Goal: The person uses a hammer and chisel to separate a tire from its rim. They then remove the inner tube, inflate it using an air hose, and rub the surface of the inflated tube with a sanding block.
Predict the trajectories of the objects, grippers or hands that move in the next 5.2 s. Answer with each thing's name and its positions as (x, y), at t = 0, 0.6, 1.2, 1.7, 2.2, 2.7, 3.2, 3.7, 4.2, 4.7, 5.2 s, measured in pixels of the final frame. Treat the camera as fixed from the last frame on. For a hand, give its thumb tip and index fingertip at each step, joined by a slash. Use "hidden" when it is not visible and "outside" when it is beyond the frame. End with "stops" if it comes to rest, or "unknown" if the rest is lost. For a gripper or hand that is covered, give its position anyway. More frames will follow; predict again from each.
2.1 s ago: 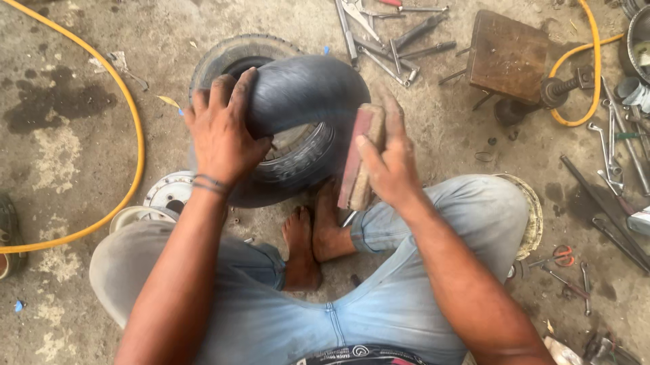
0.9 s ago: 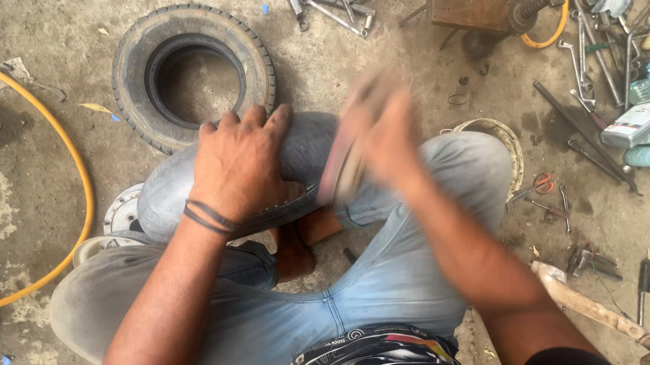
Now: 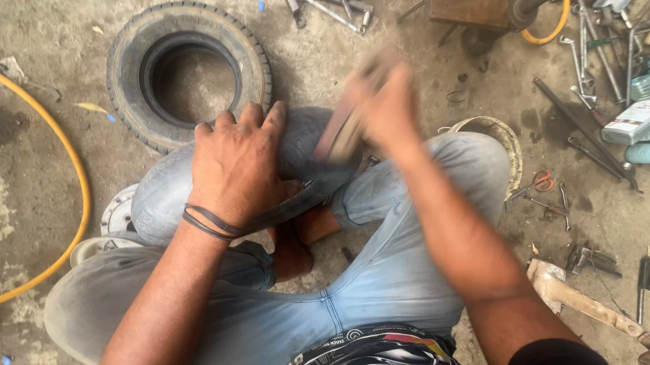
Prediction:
inflated dark rubber inner tube: (246, 174) (245, 175) (241, 184) (244, 183) (248, 185) (246, 182) (249, 182) (246, 188) (243, 187) (249, 187) (235, 186)
wooden sanding block with reddish sandpaper: (355, 112) (306, 208) (360, 116) (317, 197) (368, 94) (317, 198) (349, 112) (353, 135) (322, 186) (361, 99) (342, 148)
right hand: (349, 79)/(358, 77) (318, 130)/(327, 119) (348, 81)/(355, 84) (359, 91)/(367, 87) (346, 86)/(353, 91) (341, 108)/(348, 100) (338, 96)/(348, 93) (339, 108)/(346, 107) (324, 129)/(331, 123) (347, 79)/(358, 75) (346, 99)/(350, 92)

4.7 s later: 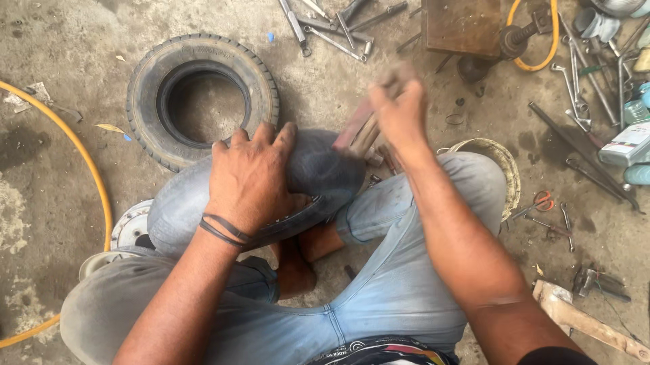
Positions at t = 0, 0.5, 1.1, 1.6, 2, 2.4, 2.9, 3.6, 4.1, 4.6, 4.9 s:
inflated dark rubber inner tube: (257, 192) (243, 190) (262, 183) (249, 182) (247, 180) (253, 181) (259, 180) (261, 180) (267, 175) (242, 171) (245, 184)
wooden sanding block with reddish sandpaper: (372, 115) (349, 161) (377, 99) (333, 173) (327, 175) (321, 198) (384, 92) (368, 121) (375, 120) (338, 166) (352, 159)
left hand: (302, 200)/(292, 122) (307, 191)/(294, 110) (309, 182)/(292, 102) (305, 180)/(290, 104) (303, 174)/(288, 100) (306, 175)/(291, 101) (314, 180)/(290, 105) (316, 177)/(295, 101) (312, 182)/(299, 93) (312, 173)/(295, 99) (311, 178)/(289, 98)
right hand: (360, 95)/(370, 91) (356, 114)/(361, 107) (370, 82)/(379, 82) (345, 115)/(350, 115) (341, 122)/(348, 116) (333, 132)/(341, 129) (374, 84)/(380, 84) (359, 102)/(369, 103) (370, 94)/(376, 95) (352, 126)/(362, 123) (344, 107)/(356, 109)

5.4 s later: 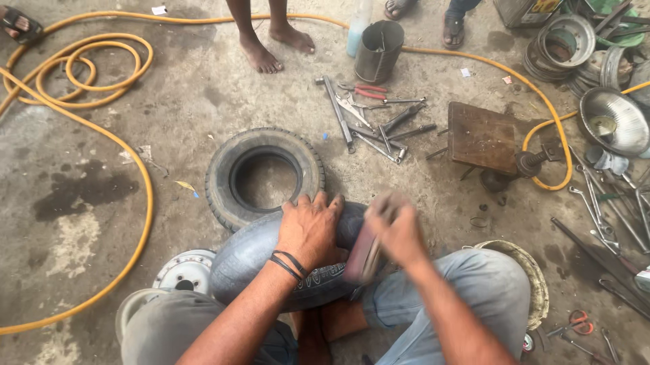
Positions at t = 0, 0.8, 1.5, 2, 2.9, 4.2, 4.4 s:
inflated dark rubber inner tube: (295, 257) (303, 258) (307, 251) (308, 256) (294, 252) (296, 258) (302, 262)
wooden sanding block with reddish sandpaper: (371, 241) (389, 222) (371, 245) (402, 212) (359, 272) (374, 251) (389, 212)
left hand: (341, 258)/(333, 199) (346, 263)/(338, 200) (344, 261)/(344, 204) (346, 269)/(345, 206) (344, 263)/(339, 204) stops
right hand: (378, 207)/(382, 210) (386, 208)/(392, 209) (383, 209)/(390, 212) (394, 200)/(399, 201) (370, 221)/(375, 220) (374, 213)/(381, 213) (389, 201)/(393, 201)

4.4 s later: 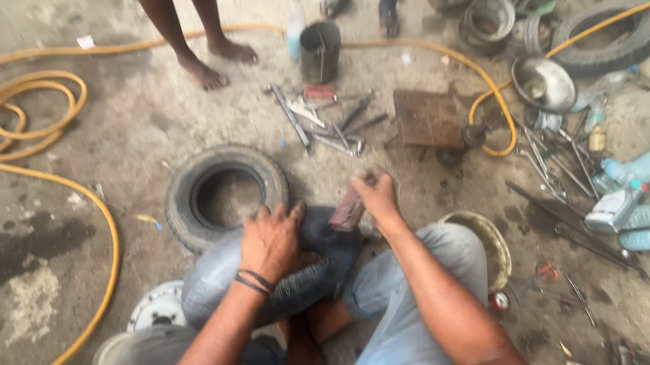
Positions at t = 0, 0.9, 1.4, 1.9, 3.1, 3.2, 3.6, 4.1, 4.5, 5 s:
inflated dark rubber inner tube: (272, 269) (264, 270) (267, 266) (253, 266) (272, 253) (271, 256) (266, 259) (262, 260) (266, 256) (271, 255)
wooden sanding block with reddish sandpaper: (354, 203) (323, 264) (355, 200) (321, 262) (337, 214) (353, 195) (352, 207) (327, 259) (337, 234) (358, 204)
left hand: (316, 261)/(303, 200) (315, 254)/(298, 200) (312, 252)/(293, 199) (308, 250)/(292, 195) (318, 251)/(301, 195) (317, 252)/(301, 194) (314, 248)/(300, 201) (316, 242)/(300, 197) (317, 247)/(300, 199) (318, 251)/(302, 197)
right hand: (353, 192)/(357, 192) (331, 211)/(335, 211) (349, 190)/(355, 193) (330, 202)/(341, 197) (335, 191)/(346, 192) (345, 183)/(355, 184) (338, 190)/(346, 189) (331, 210)/(338, 207) (335, 196)/(343, 196) (345, 192)/(350, 191)

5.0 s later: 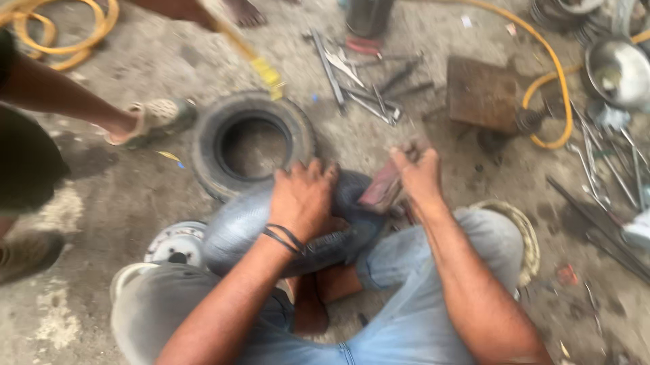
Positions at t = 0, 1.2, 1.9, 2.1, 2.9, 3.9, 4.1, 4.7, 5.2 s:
wooden sanding block with reddish sandpaper: (391, 179) (356, 236) (375, 211) (380, 179) (387, 170) (362, 209) (379, 209) (386, 170) (379, 207)
right hand: (378, 164)/(384, 163) (360, 181)/(368, 180) (374, 170)/(381, 169) (376, 165)/(383, 161) (385, 151)/(393, 154) (372, 168)/(376, 170) (382, 168)/(387, 167) (385, 152)/(393, 156) (382, 168)/(389, 169)

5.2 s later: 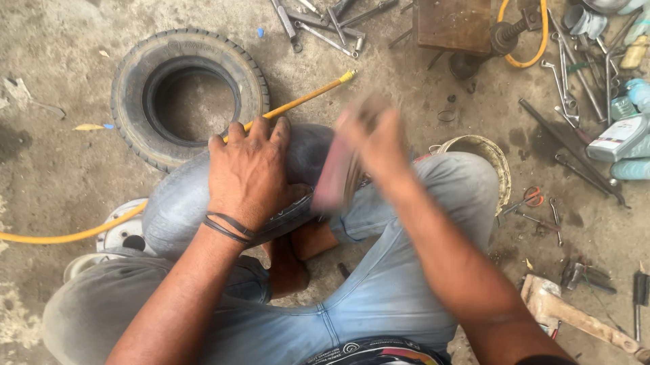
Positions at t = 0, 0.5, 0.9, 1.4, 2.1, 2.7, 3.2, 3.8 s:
inflated dark rubber inner tube: (247, 190) (242, 185) (258, 182) (282, 195) (299, 190) (277, 199) (256, 210) (255, 203)
wooden sanding block with reddish sandpaper: (343, 162) (330, 164) (357, 118) hidden hidden hidden hidden hidden
yellow and red glue tube: hidden hidden hidden (476, 203) (474, 161) (469, 86) (297, 122) (298, 120)
left hand: (302, 191)/(280, 120) (305, 185)/(281, 116) (304, 183)/(283, 114) (284, 191)/(259, 141) (290, 196)/(275, 136) (309, 154)/(298, 140) (303, 161)/(300, 135) (299, 150)/(298, 135)
right hand: (344, 115)/(352, 115) (330, 125)/(341, 124) (361, 97)/(374, 102) (432, 195)/(442, 191) (458, 193)/(458, 192) (469, 102)/(470, 87) (316, 74)/(332, 98) (325, 101)/(334, 92)

